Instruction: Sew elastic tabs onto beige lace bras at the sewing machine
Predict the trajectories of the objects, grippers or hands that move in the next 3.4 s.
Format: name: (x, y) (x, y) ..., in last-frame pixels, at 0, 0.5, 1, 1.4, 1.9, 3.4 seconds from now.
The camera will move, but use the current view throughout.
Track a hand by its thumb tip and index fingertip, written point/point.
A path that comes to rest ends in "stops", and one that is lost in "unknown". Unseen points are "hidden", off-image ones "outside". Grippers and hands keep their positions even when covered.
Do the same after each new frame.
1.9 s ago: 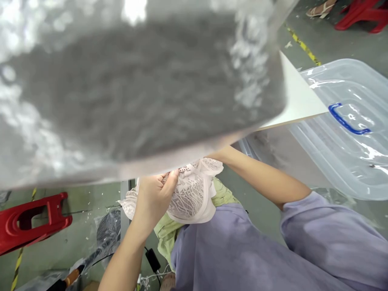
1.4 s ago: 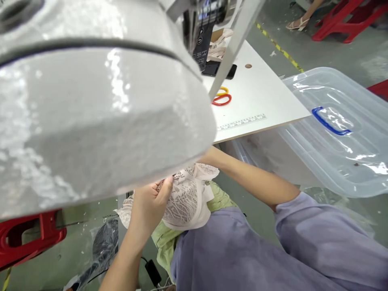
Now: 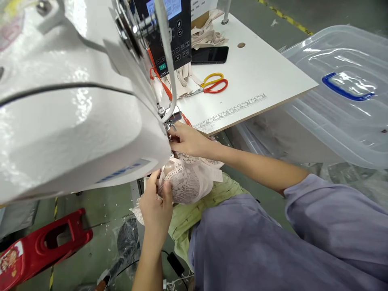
beige lace bra: (189, 179) (191, 175) (192, 174) (194, 172) (189, 175) (179, 207)
left hand: (166, 182)/(158, 170) (189, 180)/(174, 164) (186, 176)/(175, 161) (186, 176)/(175, 162) (169, 175)/(156, 164) (109, 193)/(116, 205)

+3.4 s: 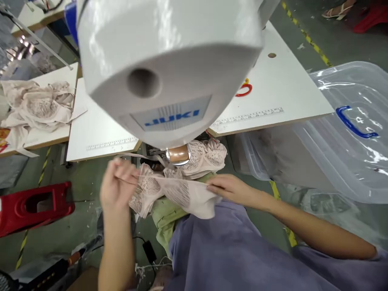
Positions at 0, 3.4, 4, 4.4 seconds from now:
beige lace bra: (182, 190) hidden hidden (254, 166)

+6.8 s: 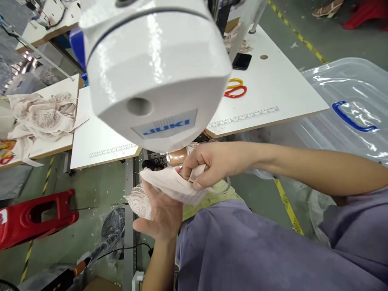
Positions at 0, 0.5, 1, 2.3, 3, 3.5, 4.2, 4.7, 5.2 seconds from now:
beige lace bra: (179, 184) (174, 172) (180, 166) (181, 161) (194, 164) (192, 157) (194, 158) (212, 166) (199, 165)
left hand: (132, 222)/(145, 172) (173, 204)/(159, 167) (181, 181)/(184, 162) (183, 174)/(184, 156) (185, 169)/(174, 153) (188, 170)/(177, 151) (185, 171)/(161, 153) (210, 203)/(204, 181) (190, 180)/(191, 189)
right hand: (194, 184)/(185, 181) (190, 168)/(192, 170) unknown

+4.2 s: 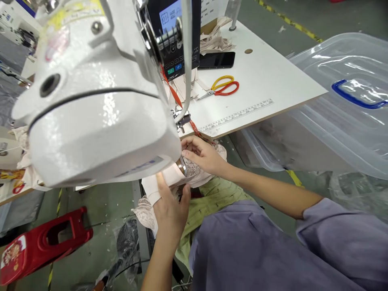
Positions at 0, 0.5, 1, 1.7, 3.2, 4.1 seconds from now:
beige lace bra: (189, 171) (206, 179) (197, 176) (198, 169) (190, 185) (185, 186)
red and yellow scissors: (221, 86) (221, 86) (221, 86) (221, 86) (213, 201) (211, 193)
left hand: (183, 185)/(155, 170) (212, 218)/(201, 195) (188, 194)/(191, 202) (185, 188)/(188, 197) (175, 196)/(178, 201) (168, 190)/(171, 202)
right hand: (182, 152)/(180, 146) (208, 178)/(207, 184) (193, 192)/(187, 191) (190, 193)/(189, 193) (220, 202)/(212, 193) (217, 197)/(208, 187)

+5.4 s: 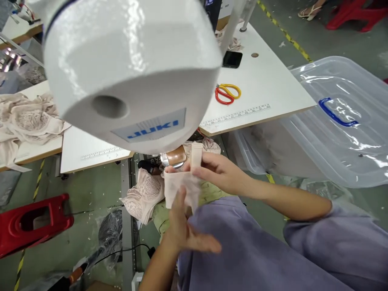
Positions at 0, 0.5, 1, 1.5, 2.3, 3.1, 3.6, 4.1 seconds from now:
beige lace bra: (183, 179) (178, 168) (179, 169) (179, 168) (180, 166) (188, 170) (195, 161) (201, 153)
left hand: (220, 238)/(177, 181) (189, 182)/(176, 159) (184, 177)/(173, 159) (180, 177)/(170, 157) (185, 175)/(178, 154) (218, 209)/(204, 182) (172, 185)/(172, 177) (157, 192)/(155, 184)
right hand: (192, 169)/(189, 173) (176, 135)/(177, 136) unknown

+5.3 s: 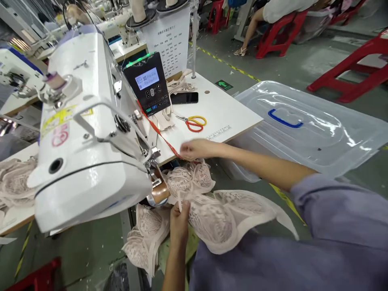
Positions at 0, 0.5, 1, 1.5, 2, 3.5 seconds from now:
beige lace bra: (212, 218) (228, 216) (261, 242) (179, 236) (158, 218) (152, 216)
beige elastic tab: hidden (173, 109) (199, 218) (180, 186) (164, 194) hidden
left hand: (189, 199)/(194, 200) (189, 205)/(185, 200) (197, 216)/(198, 228) (178, 207)/(184, 200) (159, 207)/(157, 194) (158, 198)/(163, 193)
right hand: (184, 156)/(185, 154) (175, 111)/(170, 115) (205, 231)/(199, 215) (175, 183)/(175, 188) (156, 175)/(159, 174) (153, 173)/(152, 173)

